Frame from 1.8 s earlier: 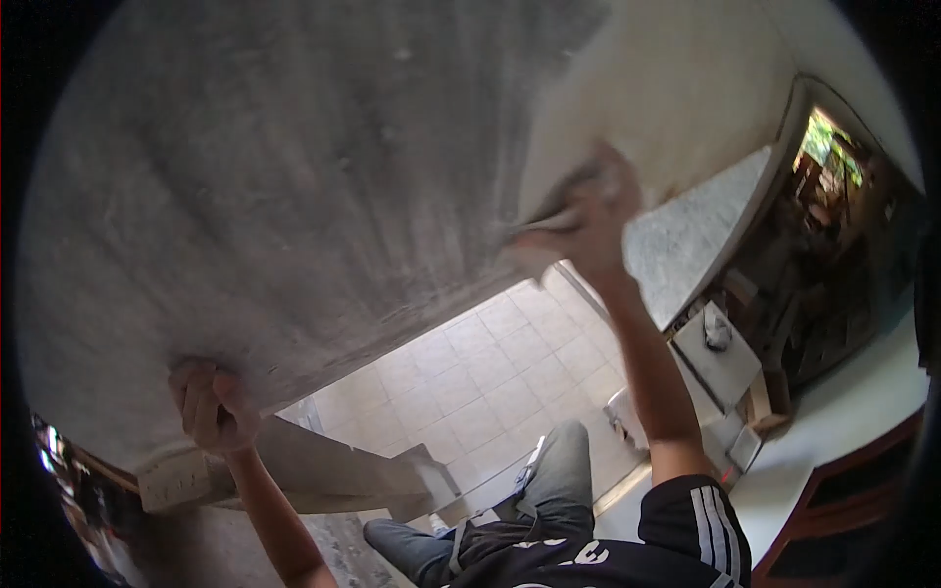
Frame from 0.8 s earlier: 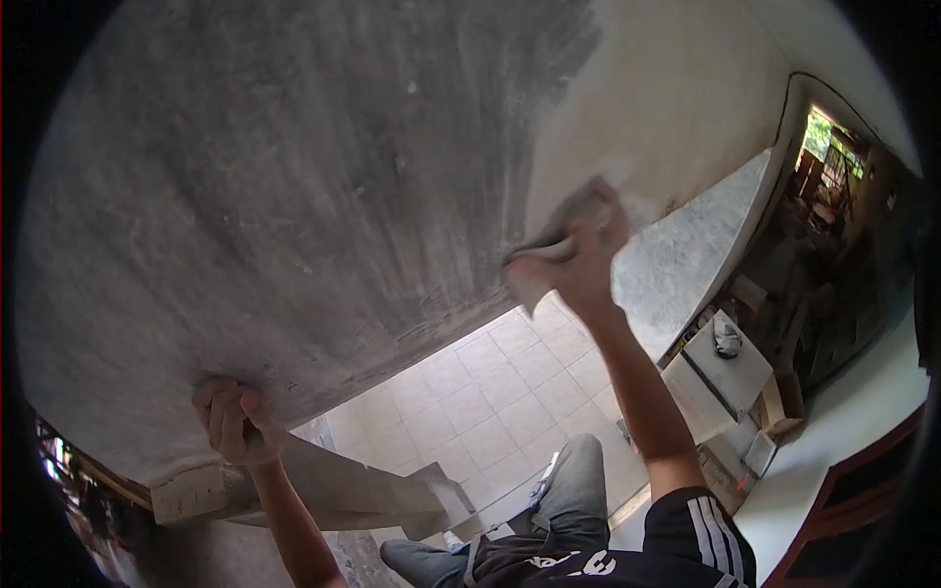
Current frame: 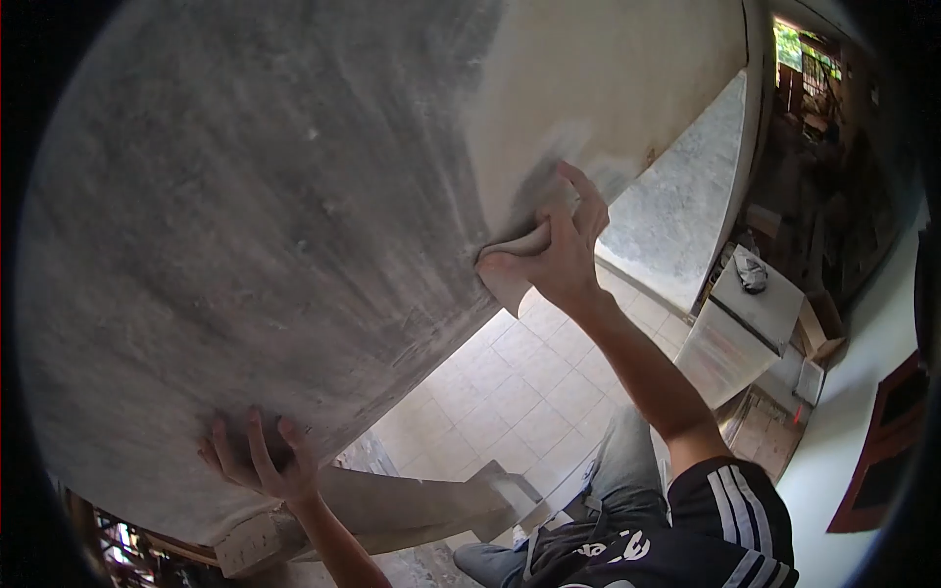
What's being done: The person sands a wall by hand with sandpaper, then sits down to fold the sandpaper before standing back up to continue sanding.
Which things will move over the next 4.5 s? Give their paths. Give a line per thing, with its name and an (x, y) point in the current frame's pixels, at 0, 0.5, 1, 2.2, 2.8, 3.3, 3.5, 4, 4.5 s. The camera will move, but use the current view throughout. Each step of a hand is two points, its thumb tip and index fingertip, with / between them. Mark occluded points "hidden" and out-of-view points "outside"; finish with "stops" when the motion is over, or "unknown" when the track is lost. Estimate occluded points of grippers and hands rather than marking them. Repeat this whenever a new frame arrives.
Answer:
piece of sandpaper: (510, 262) (561, 214) (565, 211) (576, 196) (560, 199) (582, 207) (580, 216) (553, 285) (514, 410)
left hand: (279, 420)/(250, 410) (272, 427)/(247, 412) (272, 429)/(245, 412) (273, 428)/(249, 417) (271, 430)/(251, 423) (272, 431)/(253, 423) (272, 431)/(253, 423) (337, 439)/(319, 428) (507, 427)/(505, 427)
right hand: (488, 263)/(532, 202) (530, 217)/(580, 167) (539, 201)/(591, 179) (541, 197)/(593, 150) (531, 197)/(580, 156) (559, 200)/(610, 173) (573, 195)/(611, 197) (584, 268)/(599, 254) (547, 409)/(550, 402)

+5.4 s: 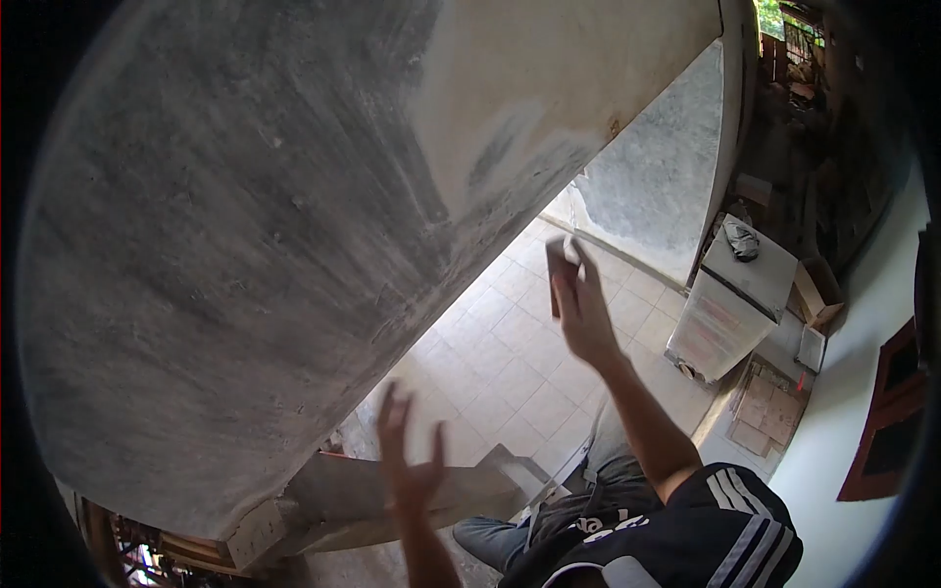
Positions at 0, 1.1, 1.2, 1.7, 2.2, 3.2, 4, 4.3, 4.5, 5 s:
piece of sandpaper: (560, 270) (527, 170) (513, 185) (536, 169) (509, 187) (535, 162) (522, 182) (500, 189) (480, 204) (523, 151)
left hand: (439, 425)/(409, 394) (222, 378)/(197, 366) (221, 380)/(193, 365) (218, 385)/(196, 372) (216, 393)/(194, 378) (214, 396)/(195, 380) (215, 399)/(199, 382) (215, 395)/(202, 380) (218, 399)/(205, 381) (220, 402)/(206, 387)
right hand: (559, 278)/(567, 249) (531, 186)/(541, 138) (526, 205)/(531, 155) (543, 190)/(545, 146) (522, 222)/(523, 167) (545, 188)/(553, 145) (521, 197)/(532, 153) (512, 203)/(520, 156) (503, 214)/(505, 167) (535, 169)/(541, 123)

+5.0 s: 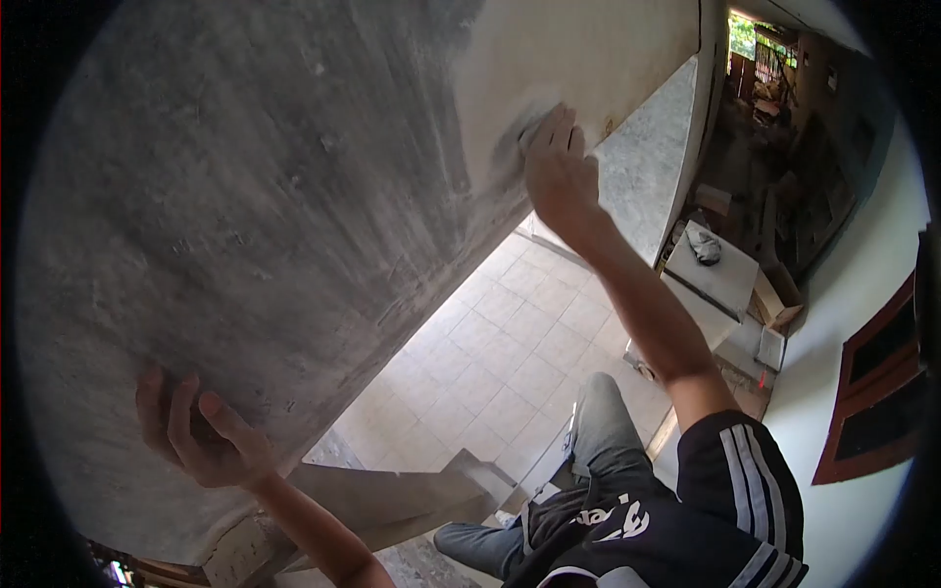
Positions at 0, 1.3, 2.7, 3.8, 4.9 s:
piece of sandpaper: (538, 135) (517, 165) (522, 161) (495, 180) (523, 187)
left hand: (199, 395)/(181, 376) (200, 394)/(184, 372) (202, 389)/(187, 369) (197, 384)/(185, 367) (208, 373)/(204, 364)
right hand: (547, 154)/(560, 110) (522, 179)/(534, 135) (536, 165)/(553, 121) (511, 197)/(516, 154) (539, 208)/(545, 156)

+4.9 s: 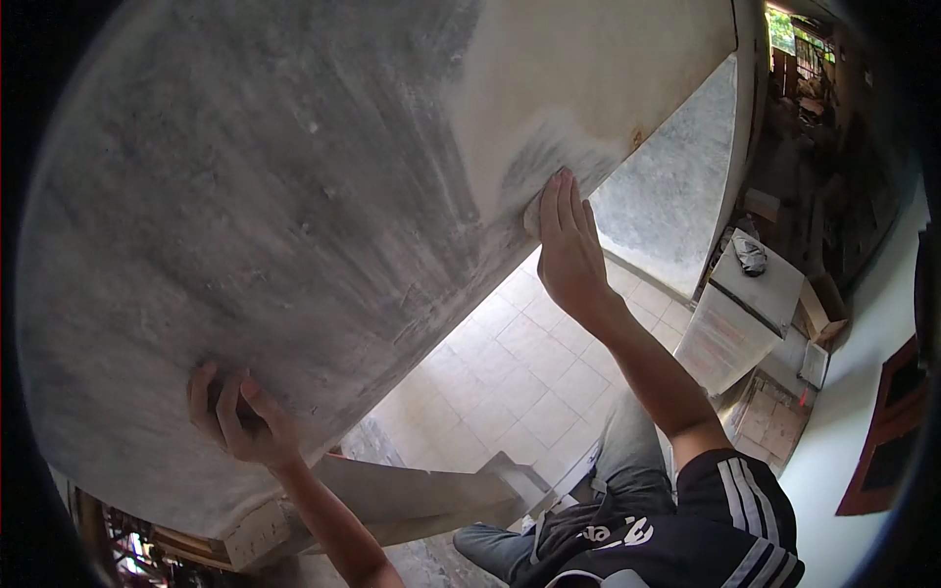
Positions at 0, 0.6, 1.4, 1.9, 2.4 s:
piece of sandpaper: (538, 212) (501, 198) (498, 200) (475, 173) (448, 86)
right hand: (555, 232)/(559, 180) (492, 215)/(495, 174) (493, 199)/(484, 166) (462, 165)/(451, 125) (437, 106)/(424, 60)

